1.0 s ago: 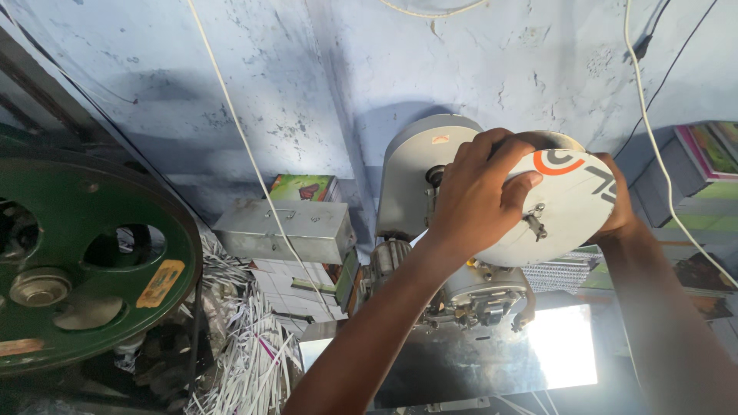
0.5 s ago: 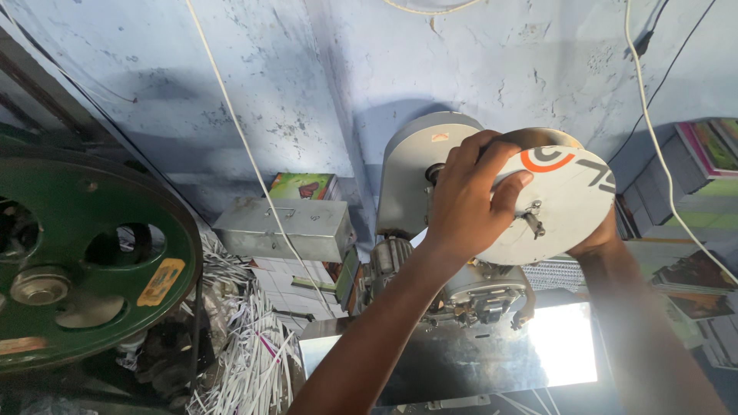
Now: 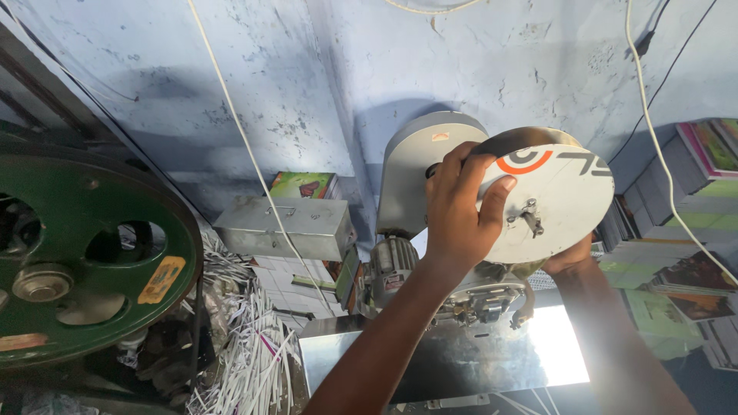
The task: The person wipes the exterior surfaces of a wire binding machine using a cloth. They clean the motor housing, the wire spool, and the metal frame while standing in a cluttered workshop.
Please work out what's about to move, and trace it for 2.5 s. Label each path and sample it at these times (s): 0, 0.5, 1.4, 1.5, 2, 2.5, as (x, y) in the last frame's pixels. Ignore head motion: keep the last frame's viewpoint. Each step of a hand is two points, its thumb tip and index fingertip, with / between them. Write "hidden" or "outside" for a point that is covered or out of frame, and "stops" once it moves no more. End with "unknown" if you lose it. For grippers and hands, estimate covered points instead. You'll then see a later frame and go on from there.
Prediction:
olive-brown cloth: hidden (519, 278) (534, 285) (534, 289) (528, 294) (516, 300)
left hand: (508, 181)/(497, 154) (509, 189)/(494, 159) (502, 191)/(484, 163) (499, 189)/(482, 161) (497, 192)/(477, 168) (502, 193)/(483, 170)
right hand: (580, 179)/(534, 160) (574, 192)/(529, 169) (564, 243)/(529, 237) (562, 254)/(528, 259) (540, 252)/(523, 266) (534, 271)/(519, 268)

